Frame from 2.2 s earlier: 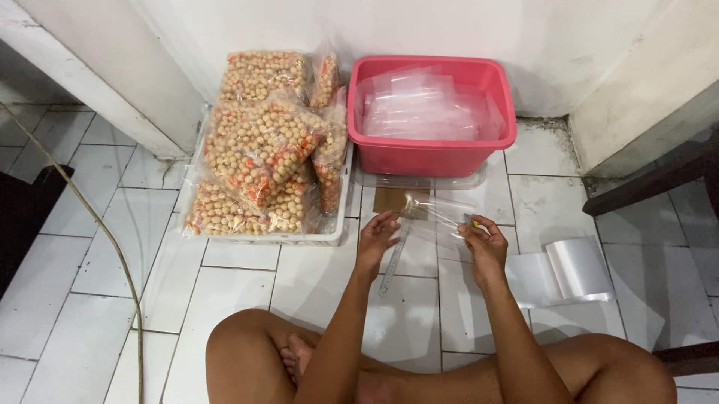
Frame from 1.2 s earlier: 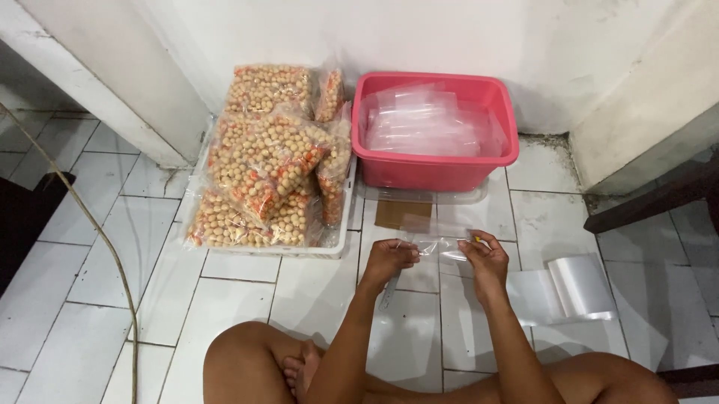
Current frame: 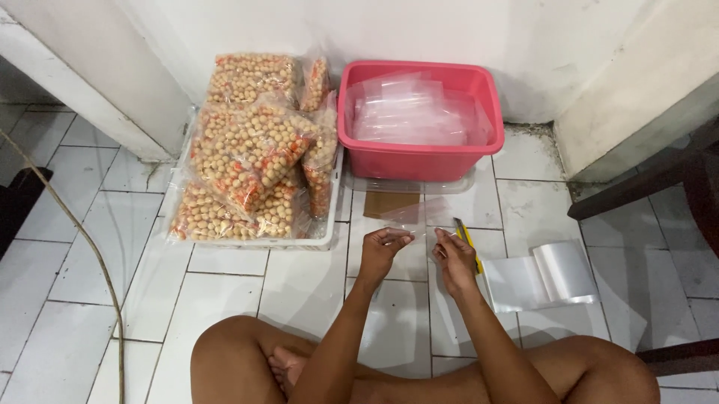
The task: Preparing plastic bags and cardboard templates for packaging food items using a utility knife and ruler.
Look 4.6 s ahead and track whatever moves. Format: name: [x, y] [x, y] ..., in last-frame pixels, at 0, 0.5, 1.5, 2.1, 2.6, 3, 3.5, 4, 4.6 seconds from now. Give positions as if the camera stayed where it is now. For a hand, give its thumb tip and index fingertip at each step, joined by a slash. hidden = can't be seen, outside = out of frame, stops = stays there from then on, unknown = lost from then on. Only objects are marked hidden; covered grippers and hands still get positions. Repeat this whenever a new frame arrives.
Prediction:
small clear plastic bag: [413, 218] [414, 217] [418, 234] [403, 247] [400, 255] [410, 244] [410, 242] [422, 238] [413, 235]
left hand: [414, 239]/[411, 231] [395, 226]/[390, 217] [403, 232]/[400, 230] [393, 237]/[396, 237] [395, 239]/[397, 237] [398, 247]/[396, 235] [394, 237]/[392, 231] [406, 234]/[401, 228] [385, 241]/[376, 234]
right hand: [439, 232]/[438, 231] [442, 234]/[440, 232] [441, 233]/[446, 227] [409, 259]/[421, 224] [416, 256]/[414, 256] [436, 239]/[434, 236] [432, 243]/[439, 228] [436, 238]/[439, 232] [435, 235]/[438, 230]

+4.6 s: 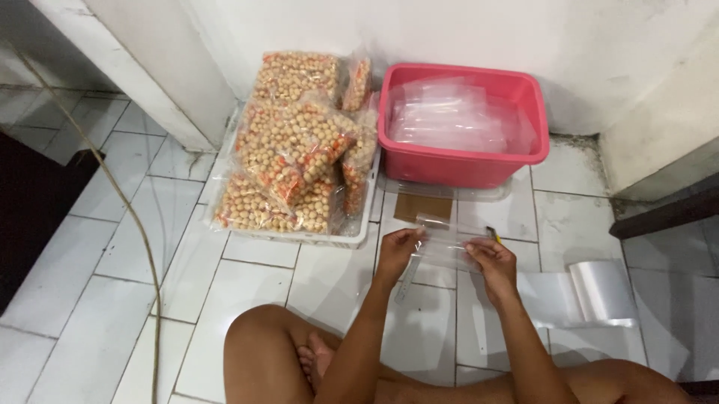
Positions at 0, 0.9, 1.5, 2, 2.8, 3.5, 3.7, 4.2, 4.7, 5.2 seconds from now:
small clear plastic bag: [445, 244] [465, 168] [453, 131] hidden hidden hidden hidden hidden hidden hidden
metal ruler: [409, 272] [409, 272] [409, 272] [409, 272] [409, 272] [409, 272] [409, 272] [401, 264] [402, 262] [384, 250]
left hand: [417, 247]/[408, 240] [430, 296]/[398, 241] [429, 299]/[398, 241] [428, 298]/[397, 241] [407, 275]/[413, 253] [431, 283]/[410, 248] [425, 278]/[409, 248] [397, 266]/[397, 265] [394, 268]/[394, 266] [400, 265]/[397, 253]
right hand: [469, 245]/[472, 240] [493, 167]/[509, 155] [485, 117]/[530, 95] [492, 208]/[501, 180] [462, 278]/[464, 257] [440, 276]/[444, 253] stops

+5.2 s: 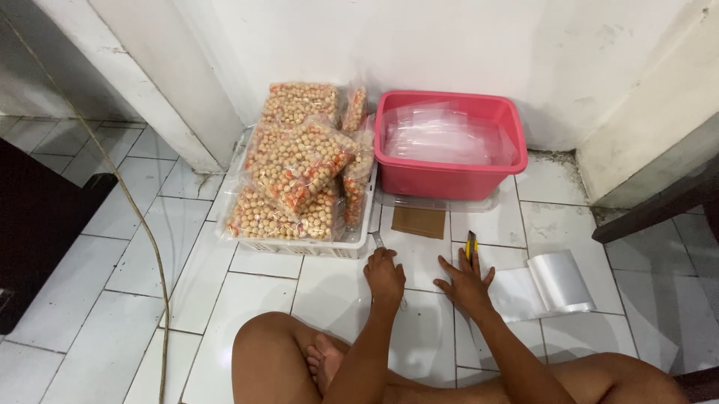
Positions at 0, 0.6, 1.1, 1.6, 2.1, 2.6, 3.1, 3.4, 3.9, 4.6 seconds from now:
yellow utility knife: [471, 249] [471, 249] [462, 265] [524, 264] [512, 255] [550, 260] [527, 262] stops
roll of clear plastic: [556, 283] [556, 283] [556, 283] [623, 290] [617, 289] [629, 291] [621, 289] stops
left hand: [398, 267]/[395, 256] [426, 278]/[426, 261] [421, 277]/[422, 260] [417, 275]/[419, 258] [410, 273]/[415, 255] [407, 272]/[412, 254] [409, 269]/[408, 253] [414, 271]/[409, 252] [411, 270]/[407, 251] [409, 269]/[405, 249]
right hand: [436, 279]/[439, 256] [445, 272]/[447, 249] [459, 292]/[466, 263] [518, 276]/[526, 261] [507, 278]/[509, 252] [548, 281]/[551, 258] [455, 269]/[460, 245] [445, 271]/[454, 249] [424, 249]/[427, 234] [428, 252]/[433, 235]

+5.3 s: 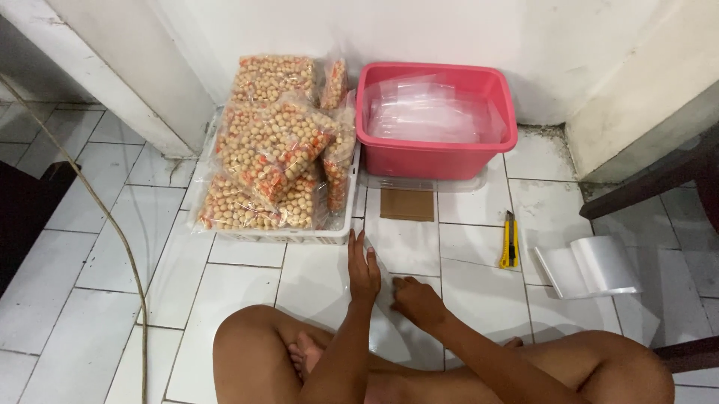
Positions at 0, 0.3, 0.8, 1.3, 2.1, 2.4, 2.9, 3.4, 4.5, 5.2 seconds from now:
yellow utility knife: [509, 240] [509, 240] [509, 240] [509, 240] [509, 240] [509, 240] [509, 240] [512, 230] [447, 240] [444, 250]
metal ruler: [381, 266] [402, 294] [415, 304] [433, 270] [431, 260] stops
left hand: [367, 249]/[364, 230] [367, 248]/[367, 231] [368, 248]/[369, 234] [395, 259]/[396, 245] [394, 259]/[396, 245] [394, 260]/[397, 246] [403, 253]/[399, 241] [433, 267]/[433, 241] [431, 274]/[431, 247] [432, 277]/[428, 248]
right hand: [395, 302]/[398, 297] [413, 297]/[411, 289] [423, 308]/[424, 303] [433, 274]/[441, 255] [429, 260]/[433, 247] [431, 260]/[436, 247] [456, 249]/[461, 239] [493, 246]/[508, 229] [449, 247]/[450, 230] [449, 259]/[447, 246]

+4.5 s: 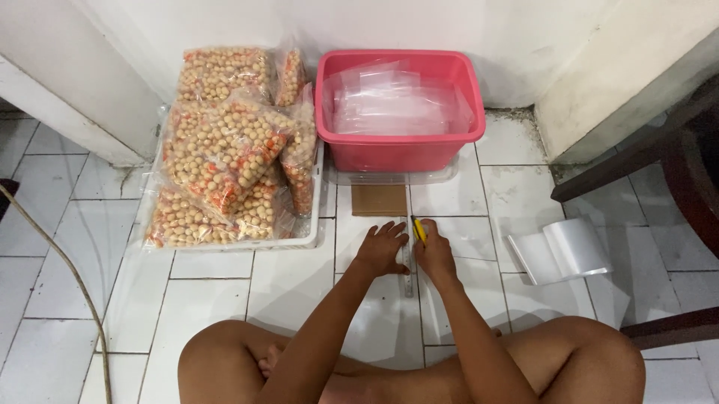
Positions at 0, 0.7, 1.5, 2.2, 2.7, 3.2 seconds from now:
yellow utility knife: [421, 233] [418, 245] [417, 225] [423, 279] [418, 227] [419, 259]
right hand: [423, 242]/[423, 223] [423, 254]/[421, 241] [420, 232]/[418, 220] [427, 286]/[424, 274] [423, 233]/[419, 222] [422, 269]/[419, 256]

